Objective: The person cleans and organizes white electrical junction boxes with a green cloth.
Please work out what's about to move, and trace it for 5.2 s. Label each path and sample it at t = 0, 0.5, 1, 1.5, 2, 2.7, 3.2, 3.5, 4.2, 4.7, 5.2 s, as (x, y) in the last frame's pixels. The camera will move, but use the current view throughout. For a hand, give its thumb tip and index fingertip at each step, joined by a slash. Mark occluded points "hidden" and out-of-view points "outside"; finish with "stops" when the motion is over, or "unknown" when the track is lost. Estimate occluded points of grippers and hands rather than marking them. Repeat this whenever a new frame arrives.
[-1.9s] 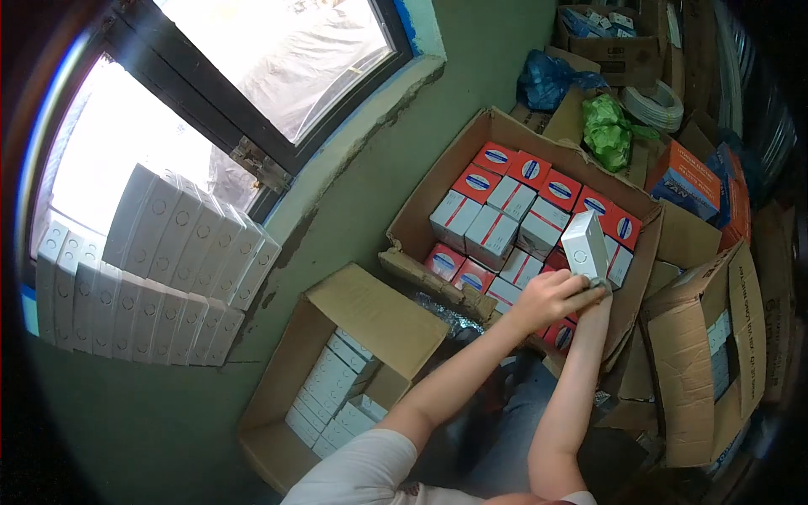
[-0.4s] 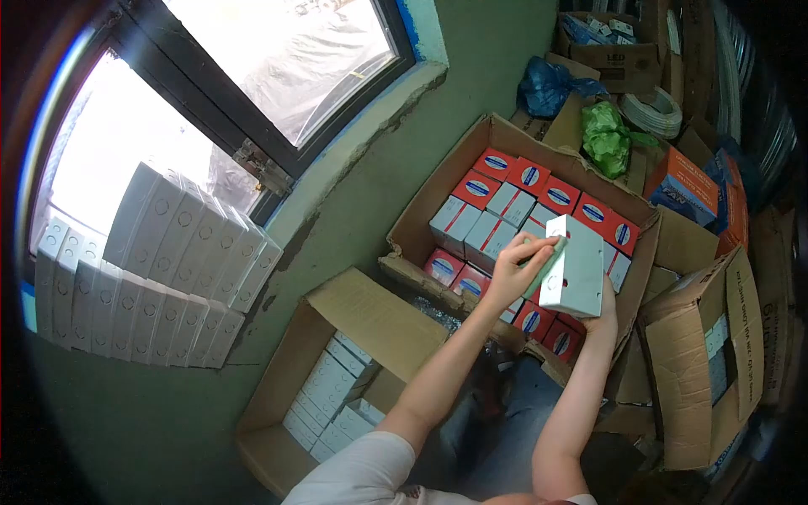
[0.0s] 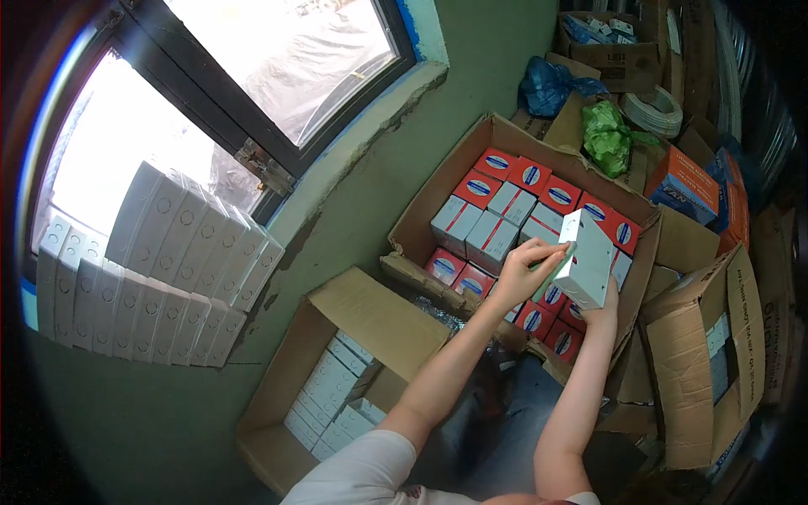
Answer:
white junction box: (586, 259) (571, 263) (592, 250) (576, 242) (595, 247) (562, 252) (554, 260) (552, 263) (562, 268) (568, 278) (556, 267)
green cloth: (553, 273) (540, 269) (559, 277) (541, 258) (546, 257) (567, 264) (544, 261) (552, 274) (534, 258) (542, 272) (541, 263)
left hand: (558, 256)/(564, 243) (546, 244)/(550, 228) (563, 255)/(559, 231) (542, 248)/(543, 227) (557, 256)/(561, 238) (568, 267)/(573, 246) (547, 250)/(545, 226) (552, 254)/(552, 231) (527, 236)/(528, 226) (545, 245)/(542, 238) (557, 255)/(536, 233)
right hand: (595, 267)/(582, 258) (595, 257)/(578, 252) (611, 253)/(595, 241) (620, 246)/(590, 235) (635, 253)/(617, 239) (604, 241)/(581, 237) (586, 240)/(563, 240) (578, 243)/(559, 252) (599, 247)/(574, 253) (601, 247)/(576, 260) (574, 244)/(560, 259)

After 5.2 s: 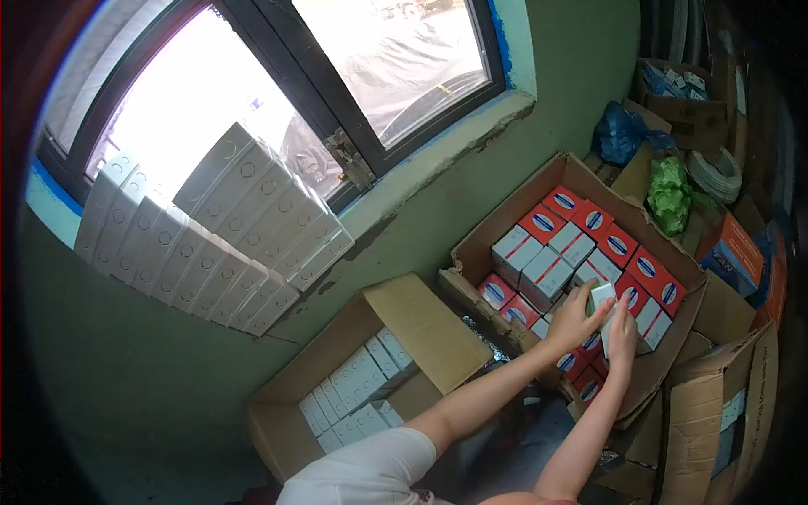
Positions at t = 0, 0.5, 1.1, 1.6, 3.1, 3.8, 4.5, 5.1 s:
white junction box: (605, 313) (594, 273) (617, 270) (604, 272) (606, 290) (605, 298) (631, 301) (633, 283)
green cloth: (592, 307) (577, 307) (600, 288) (595, 284) (586, 295) (593, 305) (601, 316) (614, 319)
left hand: (608, 301)/(593, 277) (573, 273)/(572, 284) (599, 300)/(606, 286) (591, 294)/(590, 283) (580, 306)/(592, 301) (599, 323)/(610, 319) (592, 326)/(607, 323) (602, 329)/(620, 320)
right hand: (626, 294)/(608, 306) (624, 291)/(645, 278) (634, 300)/(640, 284) (615, 308)/(624, 288) (615, 316)/(623, 294) (612, 316)/(616, 303) (655, 305)/(652, 299) (631, 302)/(636, 293)

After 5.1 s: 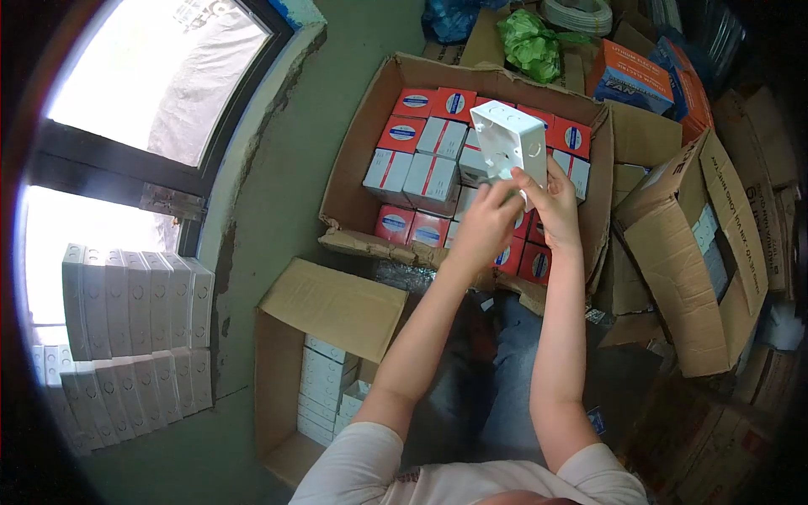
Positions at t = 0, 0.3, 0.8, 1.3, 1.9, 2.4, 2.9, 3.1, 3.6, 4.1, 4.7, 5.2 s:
white junction box: (510, 149) (507, 153) (520, 149) (528, 151) (494, 154) (510, 158) (490, 165) (495, 164) (508, 171) (501, 173) (522, 177) (516, 132)
green cloth: (511, 196) (486, 187) (513, 216) (509, 208) (507, 205) (494, 205) (508, 215) (515, 222) (490, 206) (498, 209) (500, 219) (500, 207)
left hand: (504, 213)/(519, 195) (488, 204)/(500, 181) (514, 223)/(527, 199) (506, 218)/(524, 193) (508, 208)/(512, 177) (498, 214)/(508, 182) (517, 224)/(519, 203) (519, 230)/(523, 204) (493, 210)/(496, 185) (495, 214)/(494, 198) (488, 224)/(503, 199) (506, 209)/(507, 186)
right hand: (517, 172)/(520, 158) (516, 169)/(517, 160) (527, 166)/(528, 153) (542, 159)/(537, 154) (529, 157)/(519, 149) (540, 169)/(536, 158) (510, 177)/(511, 164) (508, 176)/(517, 163) (529, 166)/(536, 162) (509, 178)/(527, 165) (541, 161)/(547, 169) (523, 174)/(515, 157)

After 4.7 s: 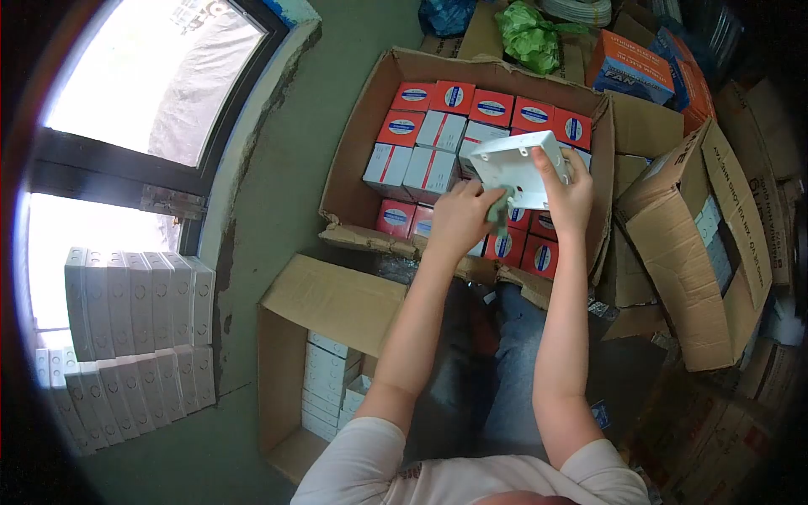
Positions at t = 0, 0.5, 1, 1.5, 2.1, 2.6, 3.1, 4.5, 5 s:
white junction box: (519, 168) (512, 123) (515, 133) (512, 139) (497, 139) (519, 129) (232, 177) hidden hidden
green cloth: (499, 211) (498, 199) (500, 188) (493, 187) (517, 209) (520, 207) (365, 403) (368, 450) (367, 418)
left hand: (487, 216)/(501, 191) (504, 200)/(504, 178) (487, 194)/(493, 162) (477, 199)/(491, 166) (515, 219)/(524, 181) (521, 215)/(526, 185) (369, 403)/(361, 384) (366, 450)/(359, 434) (364, 426)/(365, 412)
right hand: (538, 152)/(545, 160) (519, 165)/(512, 148) (532, 160)/(527, 149) (533, 170)/(530, 151) (520, 176)/(519, 154) (535, 168)/(532, 146) (281, 245)/(290, 169) (101, 451)/(87, 428) outside

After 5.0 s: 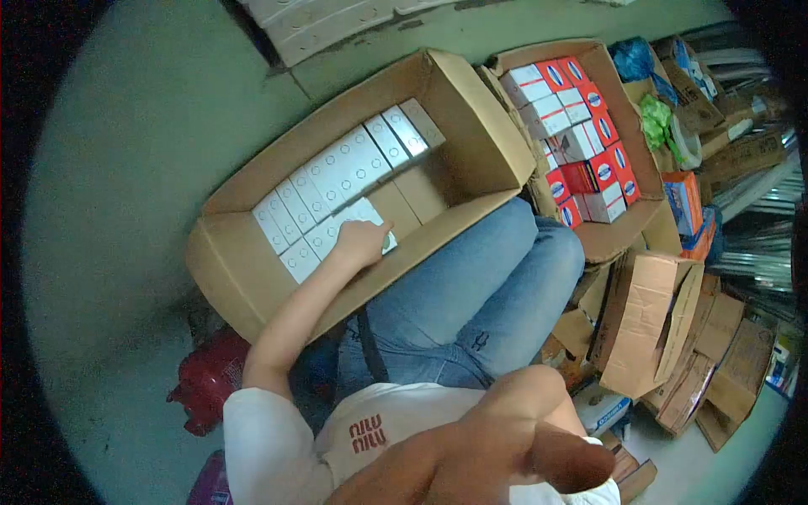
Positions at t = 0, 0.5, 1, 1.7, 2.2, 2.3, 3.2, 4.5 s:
green cloth: (385, 240) (402, 214) (439, 160) (627, 183) (625, 154) (629, 151) (644, 178) (635, 199)
white junction box: (374, 222) (377, 217) (447, 122) (616, 152) (618, 131) (623, 129) (609, 166) (614, 160)
left hand: (376, 246)/(385, 232) (376, 244)/(372, 237) (457, 158)/(452, 144) (633, 168)/(634, 170) (633, 141)/(626, 146) (637, 141)/(629, 144) (635, 173)/(651, 169) (628, 210)/(644, 203)
right hand: (535, 444)/outside (665, 435)/outside (737, 388)/(773, 389) (726, 432)/(716, 434) (715, 387)/(713, 380) (709, 366)/(707, 359) (646, 188)/(635, 175) (664, 193)/(649, 185)

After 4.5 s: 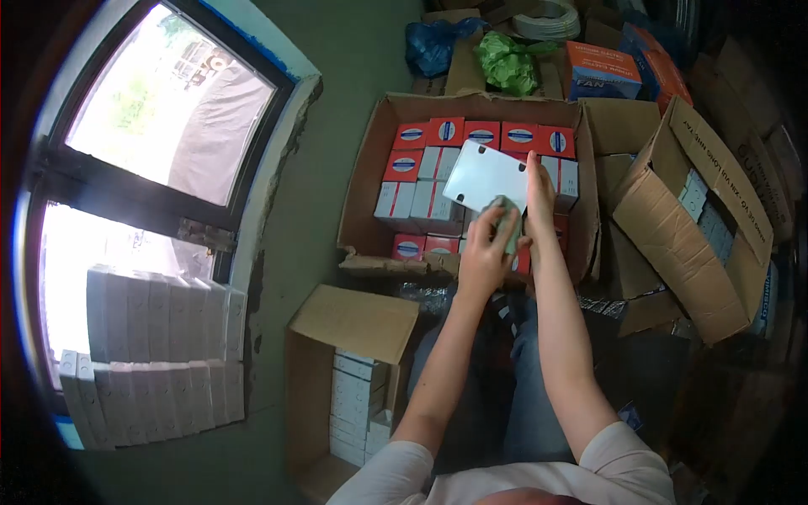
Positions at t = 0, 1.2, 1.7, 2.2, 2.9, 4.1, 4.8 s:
green cloth: (508, 225) (513, 192) (489, 192) (500, 177) (485, 189) (461, 191) (498, 203)
white junction box: (487, 181) (486, 179) (486, 192) (483, 199) (503, 195) (497, 207) (522, 165)
left hand: (517, 240)/(518, 215) (506, 217)/(518, 190) (485, 214)/(491, 184) (495, 204)/(503, 180) (482, 206)/(482, 177) (467, 200)/(456, 183) (495, 210)/(494, 191)
right hand: (535, 155)/(523, 165) (544, 156)/(522, 162) (537, 155)/(515, 165) (530, 156)/(511, 168) (541, 154)/(525, 163) (529, 162)/(513, 174) (557, 166)/(535, 157)

